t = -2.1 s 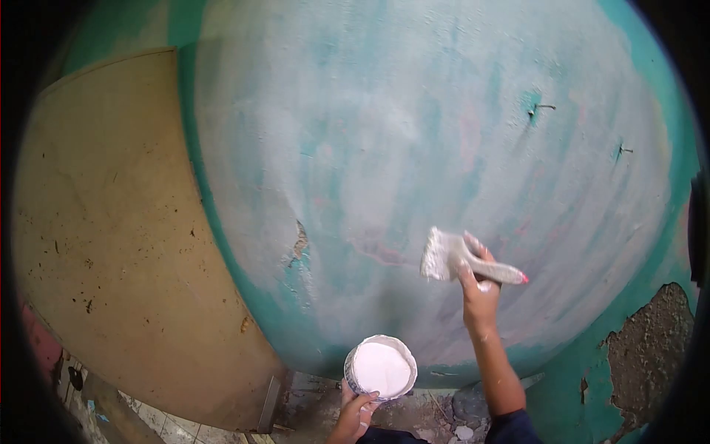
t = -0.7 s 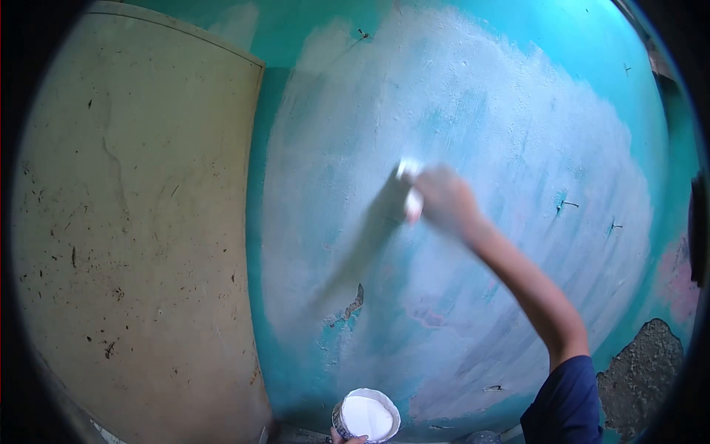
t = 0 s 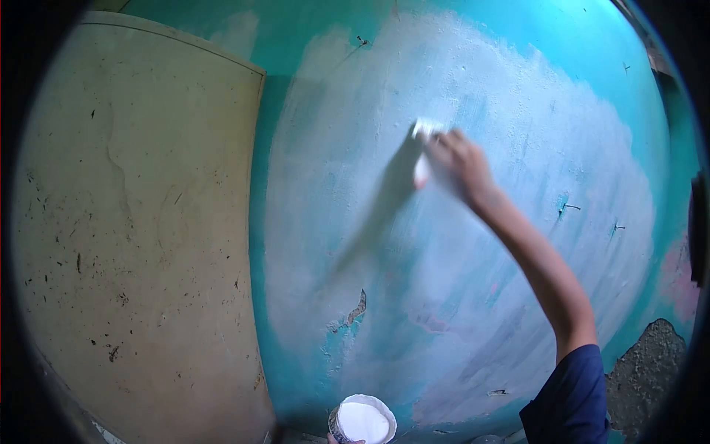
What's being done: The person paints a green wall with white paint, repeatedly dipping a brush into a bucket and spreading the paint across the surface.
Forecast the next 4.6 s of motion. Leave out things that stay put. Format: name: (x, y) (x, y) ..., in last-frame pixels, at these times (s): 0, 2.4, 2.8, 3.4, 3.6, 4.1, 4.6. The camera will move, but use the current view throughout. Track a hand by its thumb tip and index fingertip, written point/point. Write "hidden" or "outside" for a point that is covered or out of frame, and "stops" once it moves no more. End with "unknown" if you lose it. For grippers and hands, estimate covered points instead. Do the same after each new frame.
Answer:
white paintbrush with red tip: (424, 150) hidden (407, 175) (376, 320) (419, 230) (371, 350) (416, 252)
small bucket of white paint: (363, 423) hidden (353, 426) (348, 437) (351, 441) stops

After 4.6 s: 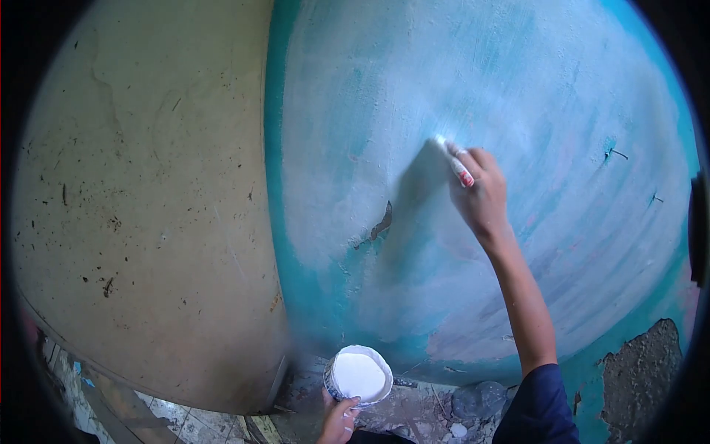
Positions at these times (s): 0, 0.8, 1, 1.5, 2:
white paintbrush with red tip: (454, 160) (411, 307) (420, 336) (445, 347) (449, 348)
small bucket of white paint: (358, 376) (350, 365) (362, 360) (392, 367) (417, 375)
left hand: (351, 403)/(359, 397) (348, 396)/(327, 369) (358, 393)/(338, 363) (398, 401)/(366, 370) (425, 406)/(390, 381)
right hand: (454, 172)/(447, 150) (404, 308)/(406, 297) (410, 337)/(413, 326) (440, 344)/(441, 340) (455, 343)/(447, 339)

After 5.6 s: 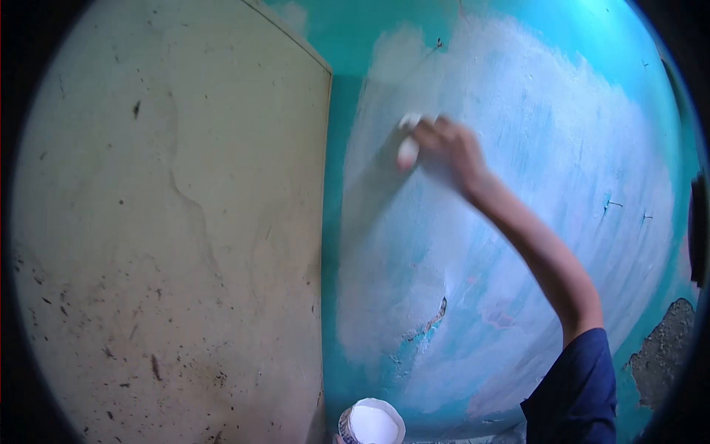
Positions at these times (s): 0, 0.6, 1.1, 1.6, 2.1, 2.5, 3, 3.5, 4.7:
white paintbrush with red tip: (409, 140) (390, 242) (342, 323) (369, 246) (389, 357) (447, 400) (499, 409) (530, 410) (525, 414)
small bucket of white paint: (372, 425) (365, 438) (360, 439) (353, 437) (356, 428) (389, 420) (454, 421) (497, 419) (491, 407)
left hand: outside/(370, 443) outside outside outside outside/(336, 433) outside/(365, 423) outside/(433, 425) (494, 442)/(476, 422) (484, 416)/(479, 400)
right hand: (417, 171)/(404, 156) (389, 247)/(386, 241) (348, 316)/(345, 311) (376, 252)/(367, 234) (384, 367)/(381, 352) (440, 400)/(440, 393) (493, 408)/(495, 403) (534, 406)/(530, 403) (526, 410)/(523, 409)

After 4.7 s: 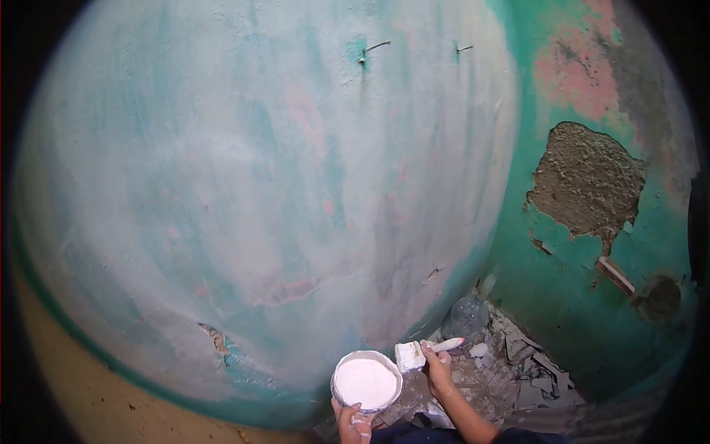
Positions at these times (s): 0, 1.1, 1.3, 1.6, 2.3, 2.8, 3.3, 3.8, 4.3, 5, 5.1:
white paintbrush with red tip: (426, 351) (513, 181) (516, 78) (462, 27) (461, 48) outside (459, 90) (466, 86) (466, 25) (466, 62) (463, 77)
small bucket of white paint: (366, 383) (448, 309) (458, 297) (457, 295) (454, 291) (452, 291) (453, 291) (451, 293) (455, 303) (435, 338) (434, 343)
left hand: (362, 402)/(348, 380) (447, 330)/(427, 324) (464, 317)/(442, 315) unknown
right hand: (424, 347)/(420, 345) (509, 183)/(510, 172) (508, 80)/(508, 67) (467, 34)/(462, 22) (464, 51)/(458, 43) outside (467, 91)/(462, 87) (463, 87)/(461, 76) (464, 37)/(461, 31) (466, 70)/(461, 56) (465, 88)/(460, 74)

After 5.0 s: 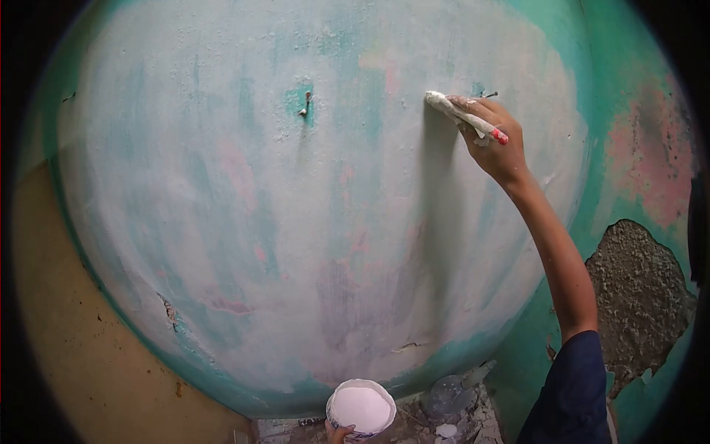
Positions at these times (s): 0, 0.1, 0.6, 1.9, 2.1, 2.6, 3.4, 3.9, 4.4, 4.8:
white paintbrush with red tip: (463, 115) (453, 137) (426, 198) (363, 314) (375, 199) (351, 323) (347, 344) (370, 404) (380, 413) (387, 412)
small bucket of white paint: (361, 408) (357, 412) (337, 425) (333, 429) (334, 430) (328, 430) (314, 427) (317, 422) (325, 433) (334, 435)
left hand: (355, 424)/(351, 413) (350, 428)/(347, 418) (335, 438)/(334, 428) outside/(331, 435) outside/(330, 436) outside/(327, 440) outside/(295, 433) outside/(296, 427) outside/(305, 438) outside/(313, 441)
right hand: (462, 126)/(455, 106) (455, 154)/(447, 132) (431, 206)/(420, 198) (372, 310)/(357, 301) (381, 210)/(361, 196) (359, 318)/(346, 309) (352, 346)/(343, 334) (360, 404)/(361, 394) (371, 414)/(372, 404) (393, 407)/(384, 401)

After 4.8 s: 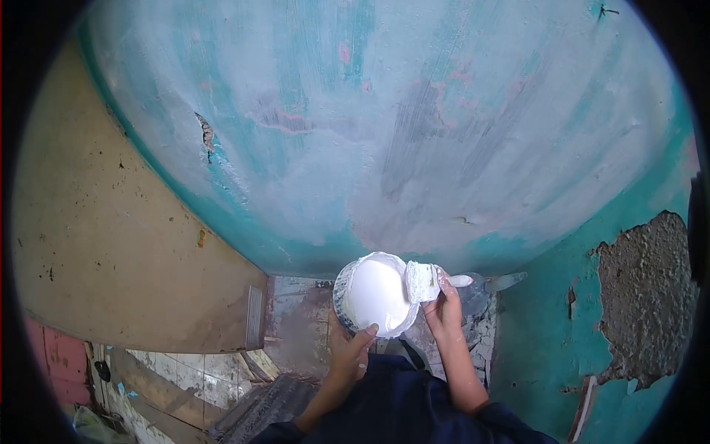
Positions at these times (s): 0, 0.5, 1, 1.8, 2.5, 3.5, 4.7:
white paintbrush with red tip: (434, 282) (458, 269) (462, 274) outside outside (340, 2) outside
small bucket of white paint: (376, 295) (408, 296) (413, 298) (300, 282) (287, 281) (276, 284) (292, 293)
left hand: (375, 328)/(349, 300) (412, 328)/(380, 301) (416, 329)/(385, 307) (298, 323)/(280, 293) (272, 301)/(277, 284) (264, 302)/(272, 288) (277, 311)/(279, 291)
right hand: (442, 278)/(434, 268) (463, 267)/(456, 260) (468, 269)/(460, 263) outside unknown

